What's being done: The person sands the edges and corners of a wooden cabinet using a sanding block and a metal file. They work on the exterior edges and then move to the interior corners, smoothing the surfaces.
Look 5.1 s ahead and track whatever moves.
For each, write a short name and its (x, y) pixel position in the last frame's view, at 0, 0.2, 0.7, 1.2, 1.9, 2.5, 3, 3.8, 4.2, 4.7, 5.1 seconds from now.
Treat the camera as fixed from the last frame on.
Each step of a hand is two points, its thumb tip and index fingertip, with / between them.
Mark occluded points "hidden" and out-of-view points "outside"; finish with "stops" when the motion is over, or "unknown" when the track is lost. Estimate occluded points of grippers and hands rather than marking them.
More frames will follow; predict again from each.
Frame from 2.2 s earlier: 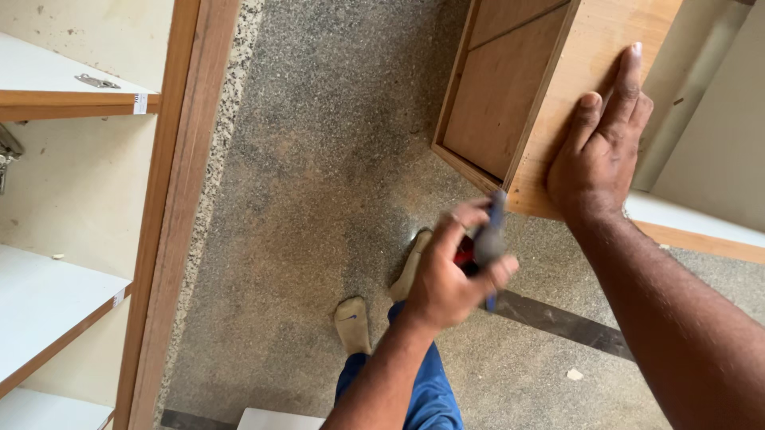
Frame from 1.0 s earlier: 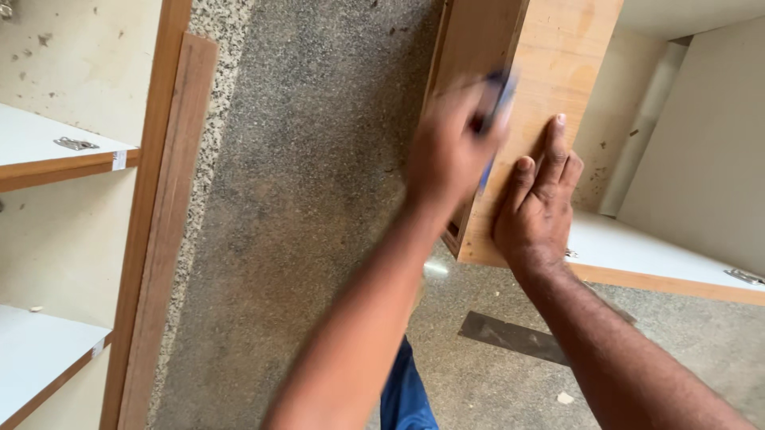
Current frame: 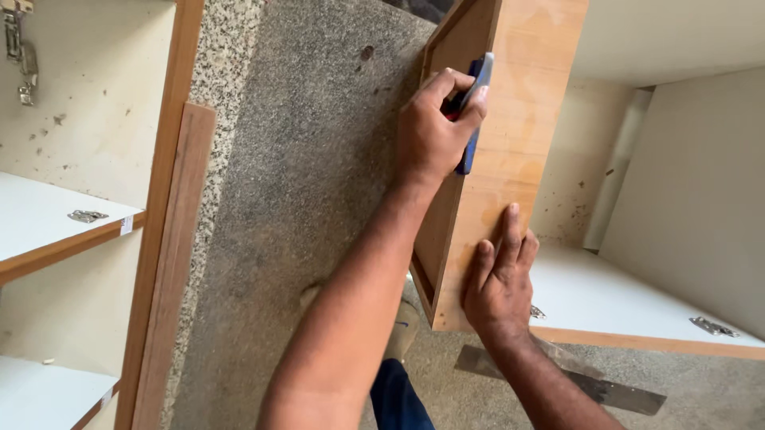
blue and red hand plane: (473, 110) (450, 236) (455, 227) (416, 180) (470, 368) (411, 356) (430, 359) (426, 319) (425, 283) (425, 282) (448, 181)
flat metal file: (565, 357) (568, 346) (563, 353) (551, 360) (554, 359) (559, 364) (566, 369) (558, 348) (547, 340) (552, 341) (557, 345)
left hand: (483, 102)/(471, 98) (455, 225)/(449, 228) (470, 205)/(460, 204) (418, 169)/(423, 156) (491, 377)/(473, 347) (410, 348)/(411, 326) (443, 325)/(434, 312) (437, 282)/(433, 276) (432, 276)/(428, 272) (432, 269)/(428, 263) (458, 171)/(446, 167)
right hand: (484, 243)/(518, 206) (486, 239)/(520, 201) (486, 240)/(522, 206) (481, 255)/(511, 217) (486, 243)/(517, 208) (486, 229)/(516, 192) (482, 226)/(514, 188) (479, 219)/(511, 183) (473, 217)/(506, 180) (466, 228)/(498, 188) (470, 232)/(502, 196)

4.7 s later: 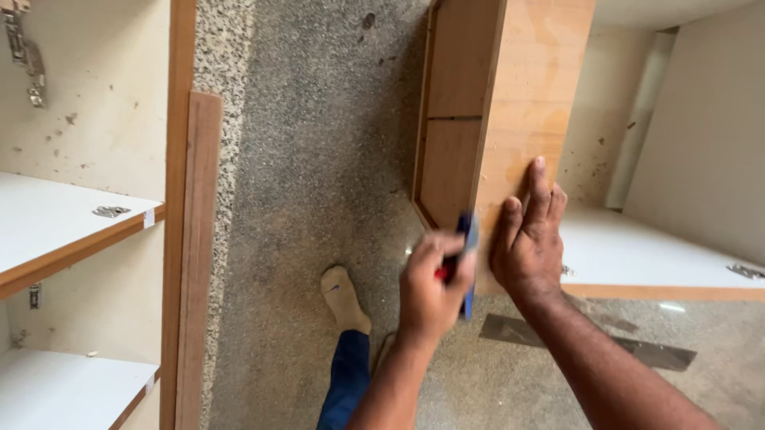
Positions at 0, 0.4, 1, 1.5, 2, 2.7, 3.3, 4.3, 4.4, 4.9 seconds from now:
blue and red hand plane: (464, 263) (485, 156) (494, 90) (451, 109) (486, 266) (477, 337) (455, 312) (446, 321) (455, 253) (409, 291)
flat metal file: (604, 318) (608, 321) (584, 305) (587, 317) (578, 339) (598, 325) (597, 336) (577, 326) (579, 333) (556, 334)
left hand: (472, 249)/(466, 242) (496, 143)/(482, 140) (514, 52)/(503, 56) (461, 104)/(435, 81) (511, 277)/(475, 246) (498, 345)/(470, 316) (459, 303)/(452, 297) (455, 292)/(447, 289) (462, 239)/(457, 233) (419, 275)/(411, 261)
right hand: (504, 204)/(539, 160) (507, 208)/(542, 168) (505, 217)/(538, 182) (500, 225)/(531, 188) (495, 229)/(531, 188) (512, 209)/(540, 168) (508, 214)/(536, 174) (493, 215)/(521, 178) (492, 219)/(525, 177) (474, 226)/(506, 187)

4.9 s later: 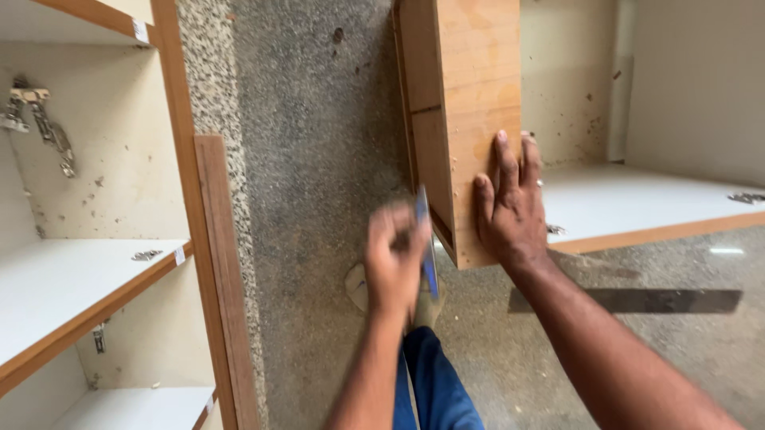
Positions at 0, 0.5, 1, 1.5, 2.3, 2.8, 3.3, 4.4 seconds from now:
blue and red hand plane: (424, 242) (396, 366) (379, 365) (366, 341) (623, 251) (673, 270) (724, 253) outside
flat metal file: (582, 263) (552, 238) (571, 194) (544, 191) (615, 244) (707, 253) (763, 238) outside
small wooden cabinet with drawer slot: (586, 96) (586, 96) (586, 96) (586, 96) (586, 96) outside outside outside
left hand: (431, 224)/(422, 215) (398, 351)/(395, 343) (382, 351)/(378, 343) (372, 328)/(365, 317) (651, 231)/(626, 212) (596, 193)/(615, 144) (569, 174)/(566, 156) outside
right hand: (480, 173)/(505, 127) (454, 183)/(473, 139) (480, 214)/(512, 180) (516, 216)/(565, 192) (639, 238)/(585, 224) (691, 252)/(661, 253) (738, 233)/(716, 238) outside

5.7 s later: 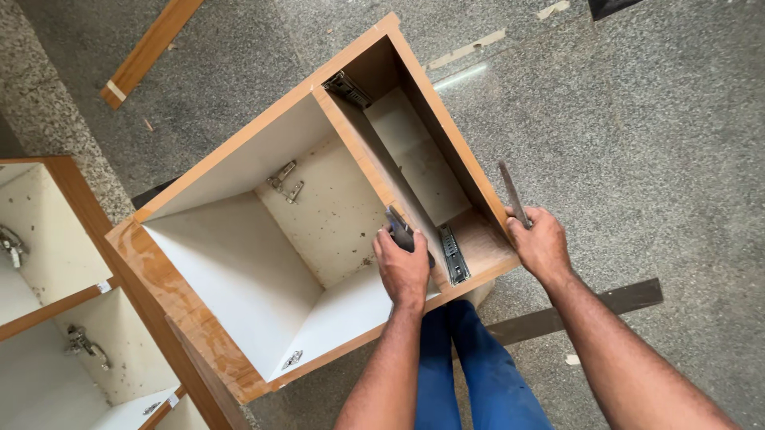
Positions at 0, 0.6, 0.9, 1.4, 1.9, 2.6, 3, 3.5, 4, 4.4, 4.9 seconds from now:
blue and red hand plane: (403, 234) (400, 236) (433, 240) (512, 255) (499, 260) (493, 247) (498, 257) (486, 202) (412, 201) (316, 150) (278, 115)
flat metal file: (516, 203) (561, 254) (517, 252) (520, 259) (516, 262) (507, 259) (512, 259) (539, 267) (507, 245) (499, 193) (491, 141)
small wooden cabinet with drawer slot: (317, 215) (319, 216) (301, 204) (301, 204) (301, 204) (301, 204) (301, 204) (301, 204) (305, 244) (310, 263) (294, 281)
left hand: (417, 232)/(390, 230) (419, 242)/(389, 231) (449, 249)/(420, 233) (504, 273)/(513, 241) (482, 260)/(508, 245) (498, 258)/(497, 236) (482, 257)/(503, 244) (487, 214)/(483, 190) (421, 181)/(402, 173) (321, 138)/(307, 142) (291, 104)/(269, 107)
right hand: (509, 220)/(509, 210) (562, 245)/(547, 237) (521, 277)/(517, 254) (519, 278)/(521, 260) (519, 271)/(516, 257) (517, 271)/(511, 258) (522, 274)/(514, 258) (534, 276)/(530, 272) (510, 266)/(506, 258) (506, 211)/(494, 210) (497, 152)/(487, 159)

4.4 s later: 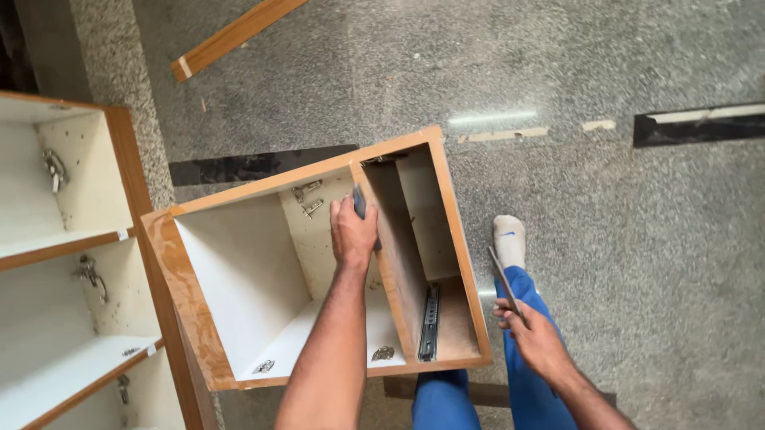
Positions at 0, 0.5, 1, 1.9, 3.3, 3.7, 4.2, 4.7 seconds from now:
blue and red hand plane: (361, 209) (337, 165) (346, 186) (346, 186) (346, 186) (346, 186) (344, 264) (399, 354)
flat metal file: (508, 293) (523, 256) (500, 214) (423, 170) (406, 164) (486, 162) (434, 164) (432, 168)
small wooden cabinet with drawer slot: (323, 269) (301, 272) (304, 294) stops
left hand: (368, 203)/(355, 199) (351, 161)/(331, 155) (430, 184)/(414, 167) (410, 138)/(411, 145) (393, 165)/(389, 152) (388, 181)/(371, 170) (355, 262)/(335, 265) (415, 350)/(401, 347)
right hand: (508, 313)/(498, 305) (519, 263)/(509, 261) (489, 190)/(464, 195) (434, 189)/(438, 165) (429, 176)/(420, 162) (458, 151)/(450, 155) (412, 191)/(414, 180) (407, 204)/(415, 197)

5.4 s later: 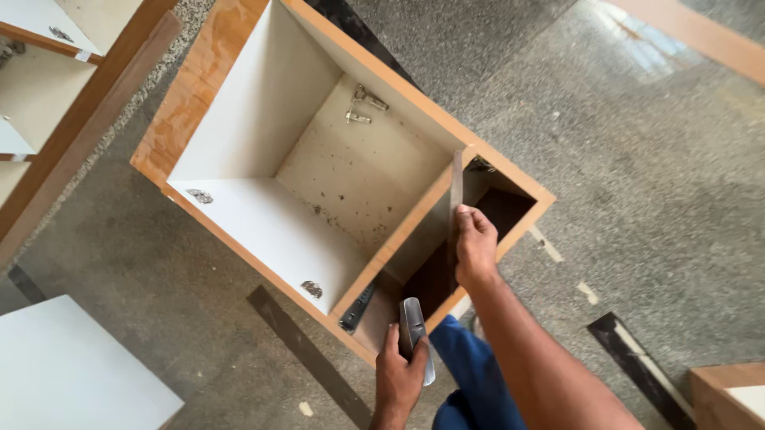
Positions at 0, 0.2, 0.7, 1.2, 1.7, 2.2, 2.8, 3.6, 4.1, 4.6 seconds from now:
blue and red hand plane: (415, 337) (398, 331) (374, 316) (451, 345) (438, 345) (433, 344) (441, 335) (461, 308) (496, 277) (455, 348)
flat metal file: (457, 203) (450, 199) (453, 185) (438, 177) stops
left hand: (425, 334)/(408, 323) (407, 335)/(393, 323) (374, 319)/(361, 295) (443, 337)/(443, 328) (449, 289)/(438, 279) (446, 287)/(438, 280) (448, 287)/(440, 279) (449, 290)/(442, 283) (447, 286)/(439, 277) (445, 321)/(449, 298)
right hand: (463, 203)/(456, 206) (455, 195)/(451, 199) (473, 183)/(462, 196) (478, 336)/(440, 311) (454, 342)/(442, 333) (448, 332)/(443, 325) (452, 328)/(453, 316) (468, 308)/(467, 298) (509, 274)/(502, 263) (470, 345)/(461, 339)

